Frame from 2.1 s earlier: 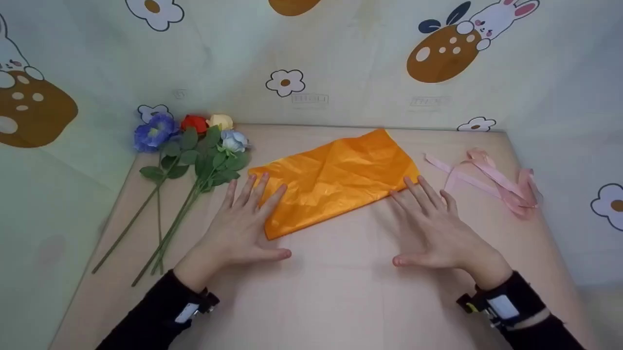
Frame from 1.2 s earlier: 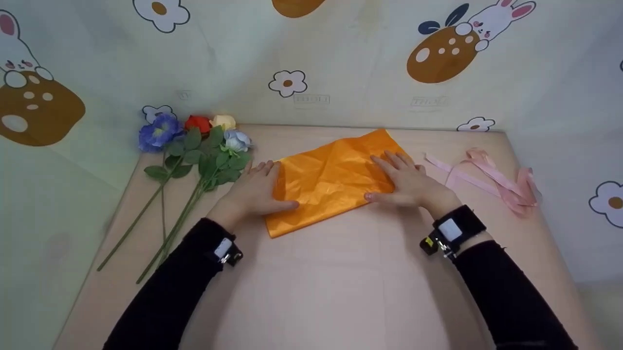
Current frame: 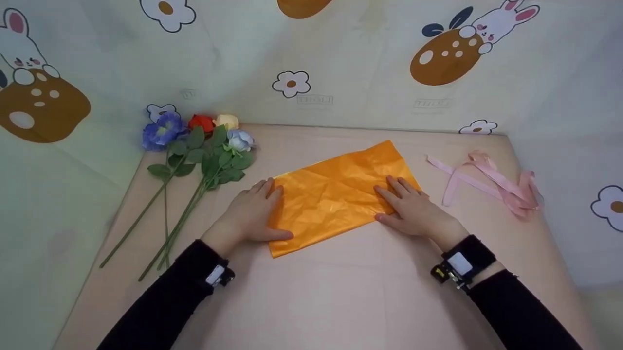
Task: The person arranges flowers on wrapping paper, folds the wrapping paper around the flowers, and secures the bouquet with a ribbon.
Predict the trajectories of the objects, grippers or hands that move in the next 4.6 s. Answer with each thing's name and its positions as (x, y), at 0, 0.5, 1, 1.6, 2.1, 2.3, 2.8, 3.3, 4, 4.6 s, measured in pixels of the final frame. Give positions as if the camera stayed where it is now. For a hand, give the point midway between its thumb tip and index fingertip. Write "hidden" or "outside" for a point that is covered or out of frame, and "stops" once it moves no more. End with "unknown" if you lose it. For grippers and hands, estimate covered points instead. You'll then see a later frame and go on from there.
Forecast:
orange and yellow wrapping paper: (338, 195) (338, 198) (338, 197) (340, 213) (353, 227) (349, 228) (339, 229) (339, 228) (330, 231) (314, 232)
left hand: (283, 213) (283, 219) (277, 212) (277, 231) (289, 256) (293, 254) (288, 239) (286, 235) (295, 229) (309, 206)
right hand: (373, 204) (374, 207) (374, 204) (384, 200) (381, 221) (376, 224) (363, 221) (367, 217) (364, 216) (343, 218)

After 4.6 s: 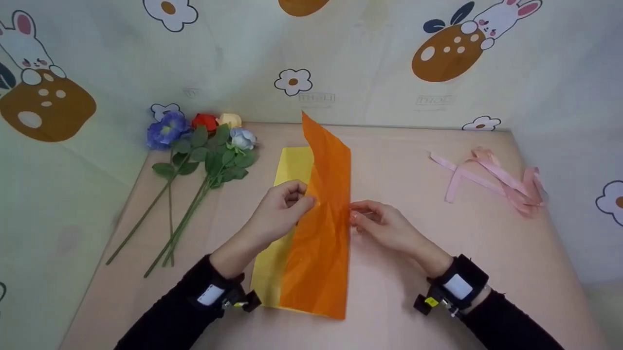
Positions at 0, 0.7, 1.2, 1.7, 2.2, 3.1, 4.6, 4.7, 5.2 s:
orange and yellow wrapping paper: (316, 228) (335, 219) (348, 225) (349, 227) (347, 227) (344, 226) (353, 246) stops
left hand: (311, 202) (365, 227) (340, 221) (303, 217) (306, 215) (300, 217) (299, 235) (299, 236) (289, 248)
right hand: (345, 215) (367, 190) (401, 201) (417, 214) (378, 220) (374, 226) (392, 240) (393, 243) (391, 254)

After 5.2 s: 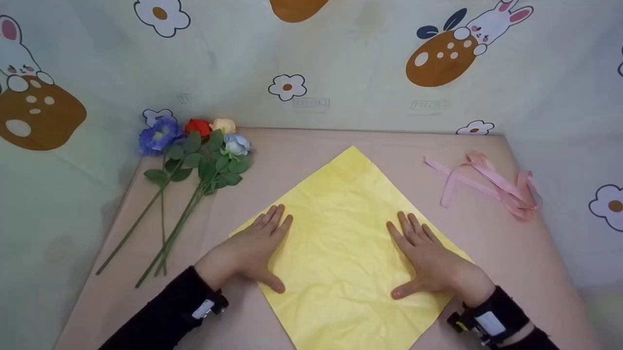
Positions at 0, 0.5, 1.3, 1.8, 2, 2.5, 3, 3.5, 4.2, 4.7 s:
light blue rose: (213, 180) (213, 180) (213, 180) (213, 180) (213, 180) (213, 180) (213, 180) (210, 181) (250, 165) (315, 182)
left hand: (284, 255) (280, 260) (280, 262) (275, 214) (268, 199) (225, 181) (203, 198) (193, 205) (240, 183) (310, 190)
right hand: (387, 260) (386, 264) (387, 262) (384, 220) (383, 209) (384, 202) (395, 196) (391, 212) (396, 261) (392, 264)

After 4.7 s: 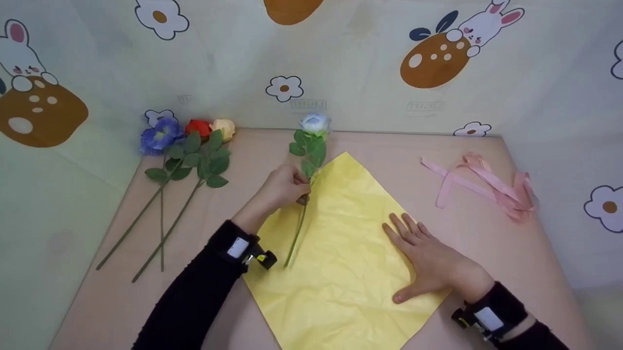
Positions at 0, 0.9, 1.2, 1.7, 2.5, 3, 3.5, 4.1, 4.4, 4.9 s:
light blue rose: (310, 181) (347, 179) stops
cream rose: (195, 192) (195, 192) (195, 192) (195, 192) (195, 192) (195, 192) (194, 189) (194, 190) (193, 190) (209, 185)
left hand: (306, 189) (338, 188) (340, 196) (341, 204) (319, 191) (214, 173) (184, 201) (176, 216) (178, 217) (203, 205)

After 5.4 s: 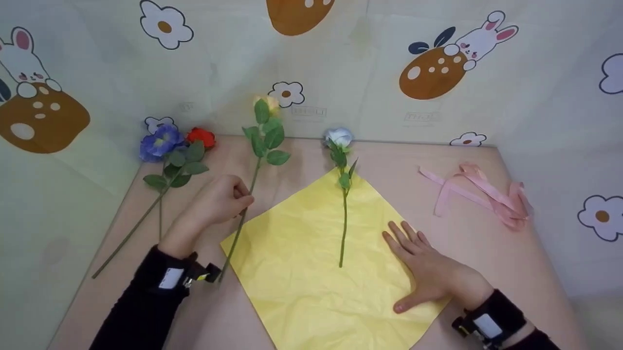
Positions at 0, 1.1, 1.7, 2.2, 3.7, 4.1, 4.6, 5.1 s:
cream rose: (253, 182) (354, 202) stops
red rose: (166, 189) (166, 189) (166, 189) (166, 189) (166, 189) (162, 190) (166, 189) (207, 189)
left hand: (247, 203) (346, 222) (346, 225) (344, 225) (163, 190) (159, 207) (160, 201) (205, 196)

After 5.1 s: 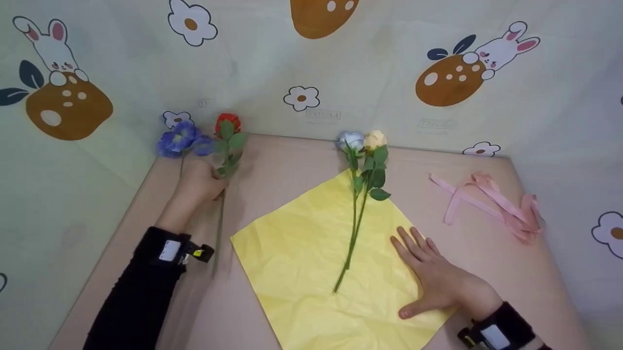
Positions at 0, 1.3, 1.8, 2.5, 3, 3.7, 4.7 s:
red rose: (225, 182) (337, 191) (344, 195) stops
left hand: (219, 190) (335, 204) (341, 216) (341, 219) (342, 216) (332, 204) (178, 184)

